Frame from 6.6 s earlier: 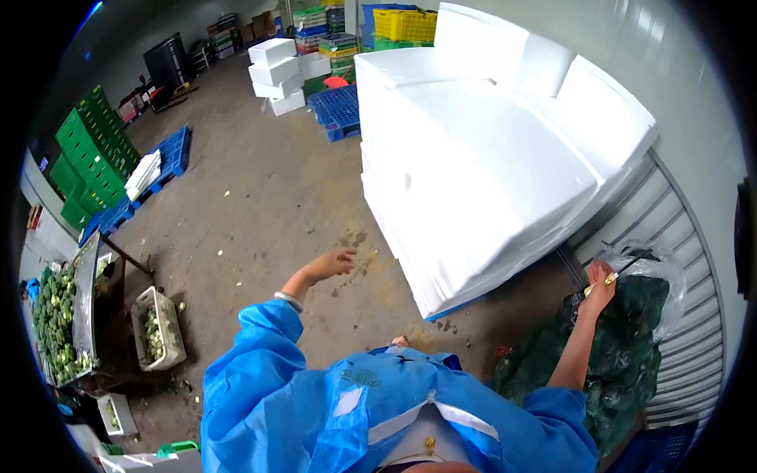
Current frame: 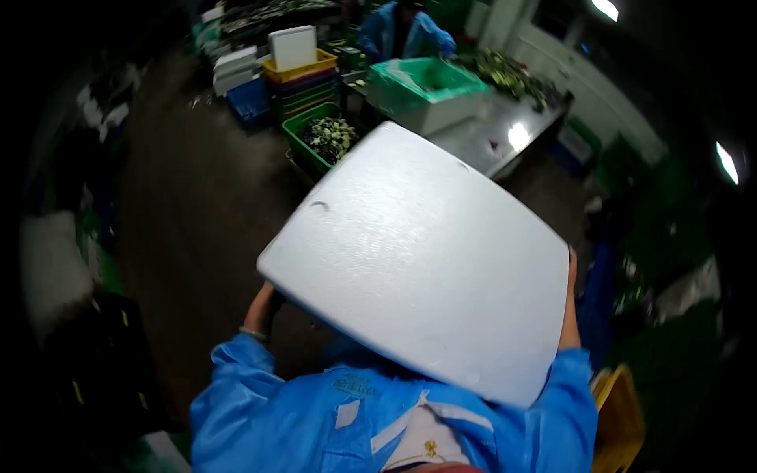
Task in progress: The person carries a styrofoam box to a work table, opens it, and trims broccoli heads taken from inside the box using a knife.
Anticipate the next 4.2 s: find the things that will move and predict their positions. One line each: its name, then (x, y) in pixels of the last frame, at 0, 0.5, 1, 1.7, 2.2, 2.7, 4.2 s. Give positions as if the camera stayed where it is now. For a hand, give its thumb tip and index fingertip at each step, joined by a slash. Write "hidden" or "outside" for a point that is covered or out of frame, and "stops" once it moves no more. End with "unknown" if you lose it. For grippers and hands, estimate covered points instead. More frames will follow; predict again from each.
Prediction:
white styrofoam box: (414, 278) (467, 219) (495, 177) (494, 159) (477, 142) (467, 137) (467, 137)
white styrofoam lid: (426, 260) (481, 192) (491, 152) (495, 144) (487, 124) (495, 105) (495, 105)
curved knife: hidden hidden (537, 104) (568, 136) (548, 122) (519, 105) (505, 93)
right hand: (566, 250)/(558, 246) (574, 175)/(571, 176) (549, 136)/(549, 135) (564, 133)/(563, 137) (544, 121)/(544, 123) (523, 109)/(523, 109) (509, 96)/(503, 95)

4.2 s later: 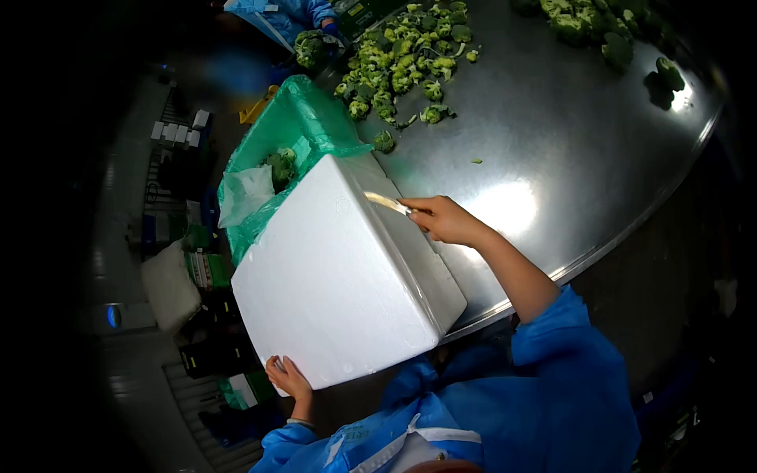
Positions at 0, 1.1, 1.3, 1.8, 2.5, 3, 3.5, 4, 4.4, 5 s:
curved knife: (400, 207) (470, 378) (405, 401) (425, 394) (431, 388) (414, 395) (313, 426) (298, 413) (299, 411) (301, 407)
left hand: (285, 359)/(275, 358) (335, 333)/(331, 323) (300, 339)/(300, 329) (273, 383)/(265, 370) (278, 392)/(279, 376) (279, 390)/(278, 375) (287, 395)/(292, 389) (300, 405)/(305, 401) (311, 413)/(315, 409) (320, 417)/(325, 413)
right hand: (414, 215)/(401, 205) (472, 395)/(472, 373) (413, 416)/(412, 401) (419, 407)/(433, 388) (423, 402)/(434, 383) (410, 409)/(421, 391) (324, 437)/(317, 426) (319, 426)/(299, 419) (319, 420)/(301, 414) (319, 412)/(302, 408)

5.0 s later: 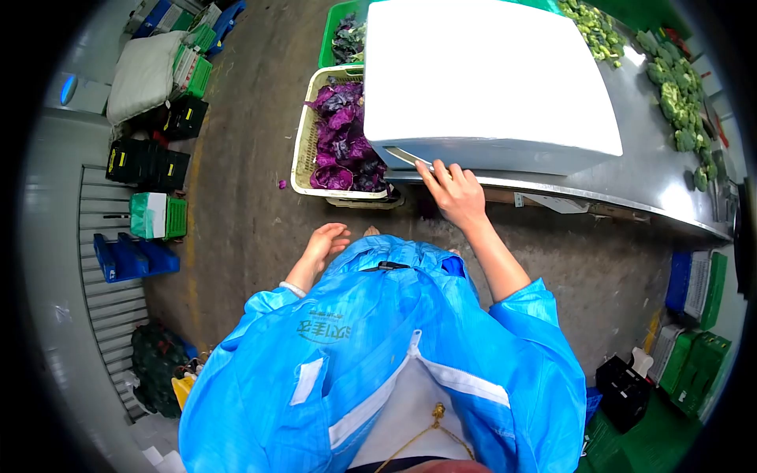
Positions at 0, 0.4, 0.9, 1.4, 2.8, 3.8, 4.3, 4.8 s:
white styrofoam lid: (485, 73) (485, 73) (485, 73) (485, 73) (485, 73) (485, 73) (487, 79) outside
curved knife: (416, 162) (517, 166) (628, 187) (337, 119) (346, 95) (474, 197) (639, 138) (681, 81)
left hand: (339, 227)/(345, 226) (345, 233)/(349, 232) (347, 248)/(350, 247) (352, 147)/(372, 141) (342, 106)/(347, 100) (465, 233)/(467, 199) (366, 100)/(358, 83) outside
right hand: (440, 181)/(424, 162) (540, 194)/(529, 170) (633, 222)/(633, 193) (361, 149)/(360, 110) (391, 109)/(385, 87) (445, 230)/(449, 220) (614, 141)/(620, 141) (644, 66)/(657, 63)

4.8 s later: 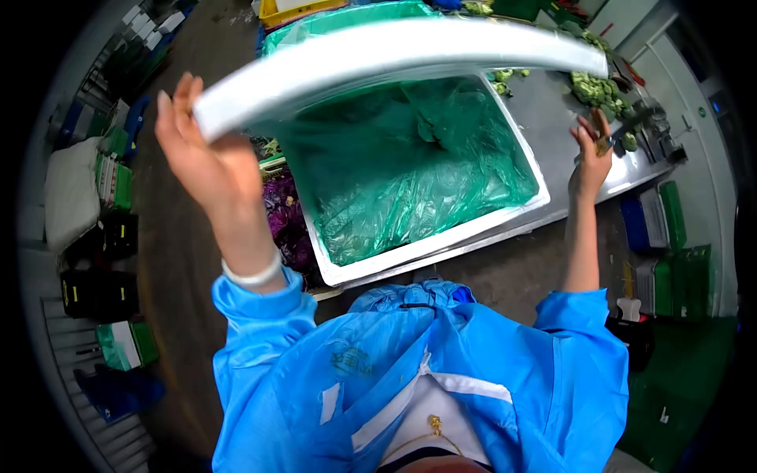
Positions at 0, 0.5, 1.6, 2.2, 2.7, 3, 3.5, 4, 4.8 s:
white styrofoam lid: (402, 59) (376, 23) (379, 21) (369, 16) (380, 10) (379, 8) (415, 1) (168, 99) (285, 384)
curved knife: (621, 130) (472, 204) (359, 77) (344, 53) (315, 101) (333, 96) (474, 79) (535, 91) (416, 181)
left hand: (157, 107)/(192, 76) (242, 34)/(228, 30) (273, 116)/(257, 107) (245, 120)/(220, 107) (275, 58)/(262, 50) (276, 50)/(263, 44) (284, 13)/(273, 7) unknown
right hand: (582, 128)/(593, 113) (482, 223)/(493, 216) (383, 60)/(362, 55) (371, 51)/(359, 41) (338, 107)/(317, 102) (354, 102)/(334, 95) (495, 92)/(481, 79) (546, 102)/(540, 87) (420, 213)/(417, 205)

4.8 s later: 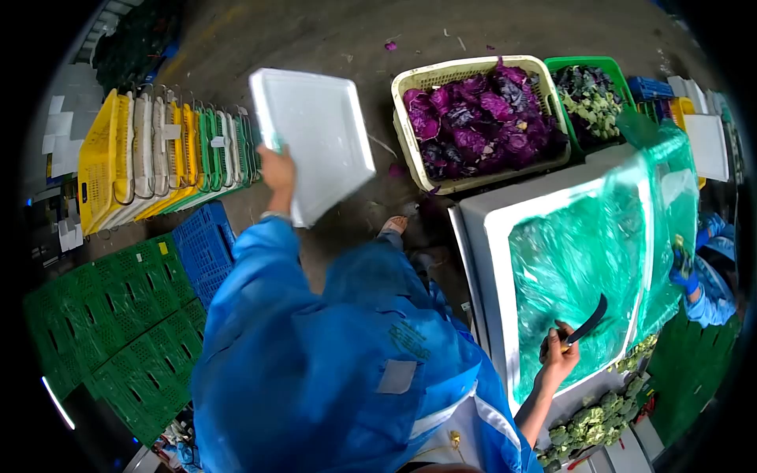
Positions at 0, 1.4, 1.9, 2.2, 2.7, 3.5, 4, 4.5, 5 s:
white styrofoam lid: (313, 142) (428, 123) stops
curved knife: (582, 329) (588, 359) (569, 440) (485, 429) (595, 370) (589, 414) (590, 386) (574, 369) (600, 355)
green plastic liner bag: (574, 284) (574, 284) (573, 292) (538, 285) (551, 282) (555, 255) stops
white paper sheet: hidden hidden hidden (563, 360) (563, 360) (598, 371) (596, 375) (605, 340) (603, 370)
left hand: (284, 148)/(266, 148) (406, 118)/(392, 105) (575, 313)/(585, 316) (451, 233)/(464, 224) (574, 319)/(596, 316) (606, 366)/(613, 367) (636, 328)/(636, 324) (600, 257)/(604, 245) (625, 337)/(649, 330)
right hand: (553, 330)/(558, 324) (566, 365)/(585, 355) (551, 425)/(555, 426) (471, 428)/(476, 427) (573, 382)/(590, 374) (585, 406)/(588, 403) (571, 397)/(582, 386) (558, 377)/(576, 372) (574, 368)/(581, 353)

